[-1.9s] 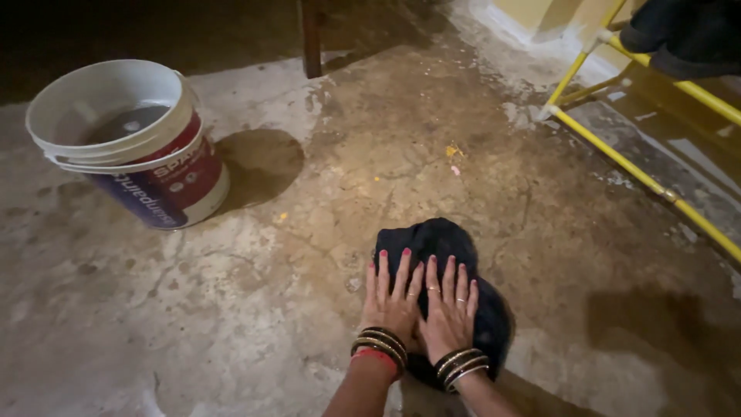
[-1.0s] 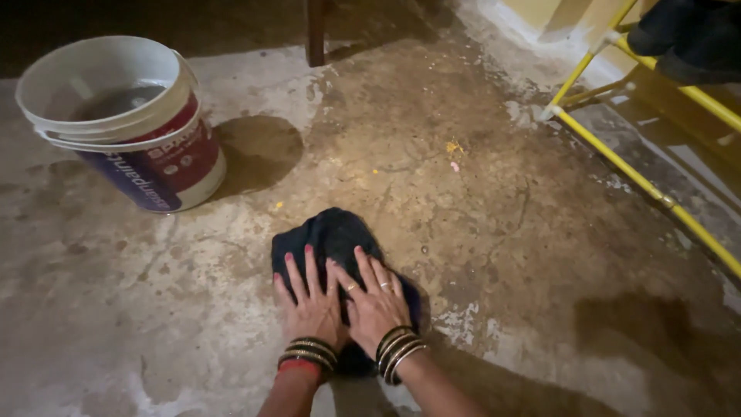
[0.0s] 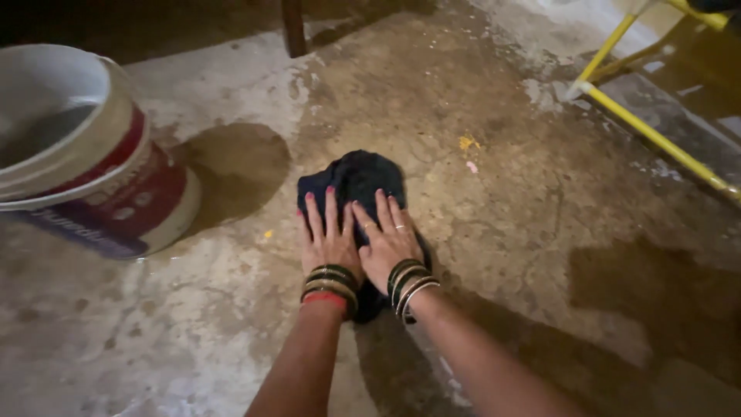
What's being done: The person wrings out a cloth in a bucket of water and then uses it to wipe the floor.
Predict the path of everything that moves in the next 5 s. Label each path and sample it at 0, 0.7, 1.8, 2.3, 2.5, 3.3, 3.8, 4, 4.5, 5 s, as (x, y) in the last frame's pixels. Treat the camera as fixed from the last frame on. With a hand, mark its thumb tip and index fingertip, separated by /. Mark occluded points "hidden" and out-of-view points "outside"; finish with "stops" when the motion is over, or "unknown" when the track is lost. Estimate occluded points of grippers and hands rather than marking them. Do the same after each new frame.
dark navy cloth: (361, 229) (348, 271) (348, 271) (348, 271) (348, 271) (348, 271) (345, 241) (350, 217) (340, 255) (343, 242)
white paint bucket with red and purple label: (83, 153) (83, 153) outside outside outside outside hidden hidden hidden hidden
left hand: (367, 246)/(348, 201) (297, 252)/(301, 212) outside/(3, 210) outside outside (315, 231)/(309, 202) (355, 240)/(335, 183) (364, 217)/(348, 163) (343, 268)/(338, 215) (364, 259)/(345, 204)
right hand: (366, 249)/(358, 203) (301, 240)/(300, 200) (12, 182)/(35, 160) outside outside (300, 255)/(304, 199) (349, 268)/(345, 218) (356, 244)/(356, 194) (323, 330)/(344, 259) (356, 301)/(362, 247)

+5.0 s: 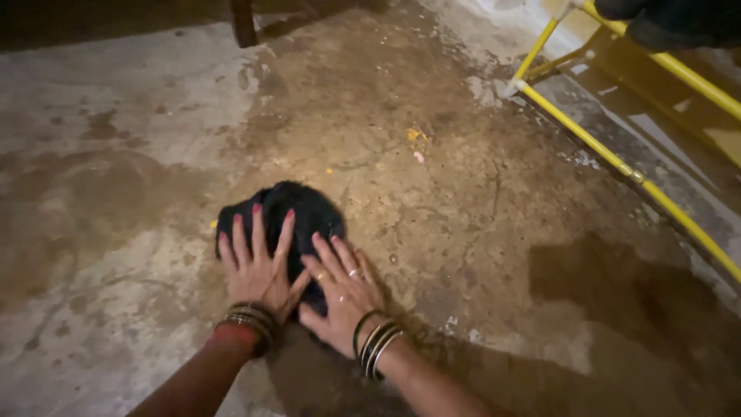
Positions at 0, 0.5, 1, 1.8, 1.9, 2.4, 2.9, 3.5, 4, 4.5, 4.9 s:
dark navy cloth: (289, 253) (354, 240) (294, 295) (381, 281) (391, 280) (321, 315) (304, 317) (378, 304) (227, 346) (337, 320) (371, 315)
left hand: (312, 268)/(289, 214) (361, 260)/(357, 207) (287, 321)/(275, 260) (391, 272)/(373, 225) (396, 277)/(384, 230) (311, 310)/(310, 266) (320, 325)/(277, 280) (368, 306)/(380, 266) (217, 361)/(206, 314) (343, 334)/(324, 285) (368, 329)/(373, 286)
right hand: (304, 312)/(309, 256) (346, 304)/(361, 250) (296, 363)/(295, 315) (418, 277)/(397, 248) (428, 285)/(407, 252) (354, 344)/(335, 297) (348, 316)/(317, 287) (405, 327)/(405, 283) (275, 381)/(247, 340) (391, 330)/(357, 298) (401, 348)/(398, 301)

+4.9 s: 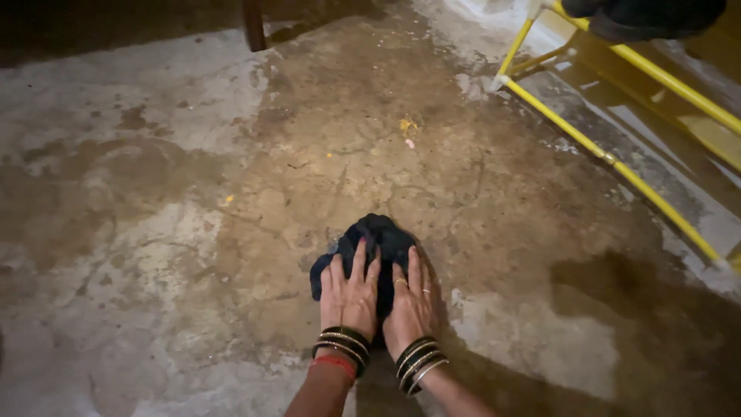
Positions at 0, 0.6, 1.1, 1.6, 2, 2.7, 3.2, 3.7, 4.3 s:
dark navy cloth: (373, 278) (217, 295) (286, 259) (320, 257) (238, 260) (356, 261) (274, 275) (288, 252) (410, 234)
left hand: (369, 287)/(374, 250) (219, 301)/(204, 269) (283, 267)/(277, 222) (315, 252)/(318, 214) (236, 258)/(222, 221) (359, 265)/(359, 235) (260, 276)/(259, 243) (275, 249)/(267, 198) (403, 240)/(412, 206)
right hand: (399, 305)/(397, 264) (266, 319)/(238, 281) (324, 274)/(309, 228) (334, 276)/(339, 224) (283, 277)/(253, 240) (387, 278)/(379, 242) (302, 311)/(285, 259) (331, 248)/(307, 213) (440, 251)/(432, 209)

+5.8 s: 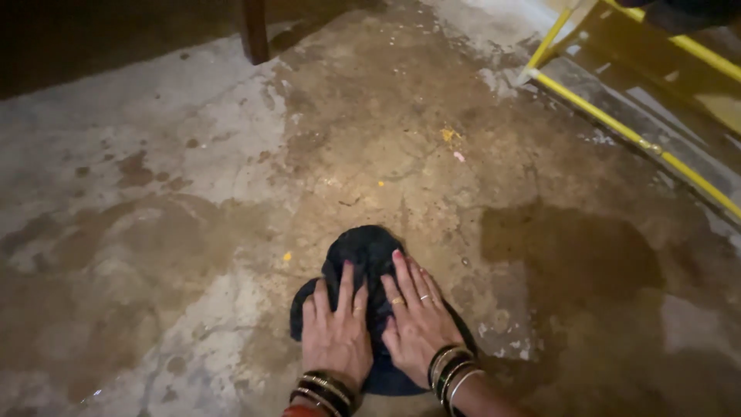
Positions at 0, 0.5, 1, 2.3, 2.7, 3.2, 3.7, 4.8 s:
dark navy cloth: (373, 313) (389, 315) (508, 308) (661, 333) (713, 350) (615, 355) (708, 361) (592, 370)
left hand: (369, 325)/(361, 276) (403, 323)/(389, 273) (526, 318)/(512, 280) (684, 361)/(675, 321) (723, 375)/(720, 342) (618, 392)/(611, 343) outside/(731, 357) (598, 416)/(580, 356)
right hand: (389, 322)/(388, 274) (418, 314)/(404, 277) (531, 306)/(516, 274) (701, 331)/(681, 306) (739, 348)/outside (632, 357)/(612, 318) outside/(726, 323) (604, 376)/(586, 340)

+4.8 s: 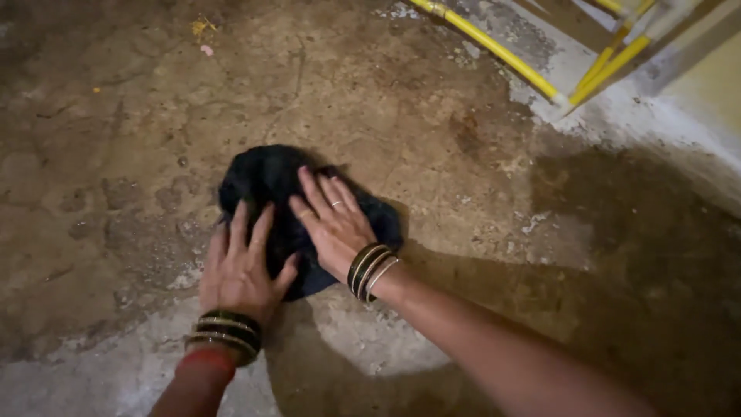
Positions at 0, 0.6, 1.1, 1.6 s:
dark navy cloth: (296, 220) (419, 196) (410, 197) (275, 204)
left hand: (296, 260)/(271, 205) (405, 241)/(408, 191) (386, 223)/(390, 188) (266, 240)/(248, 198)
right hand: (321, 227)/(297, 194) (436, 200)/(426, 162) (415, 214)/(416, 170) (302, 213)/(267, 182)

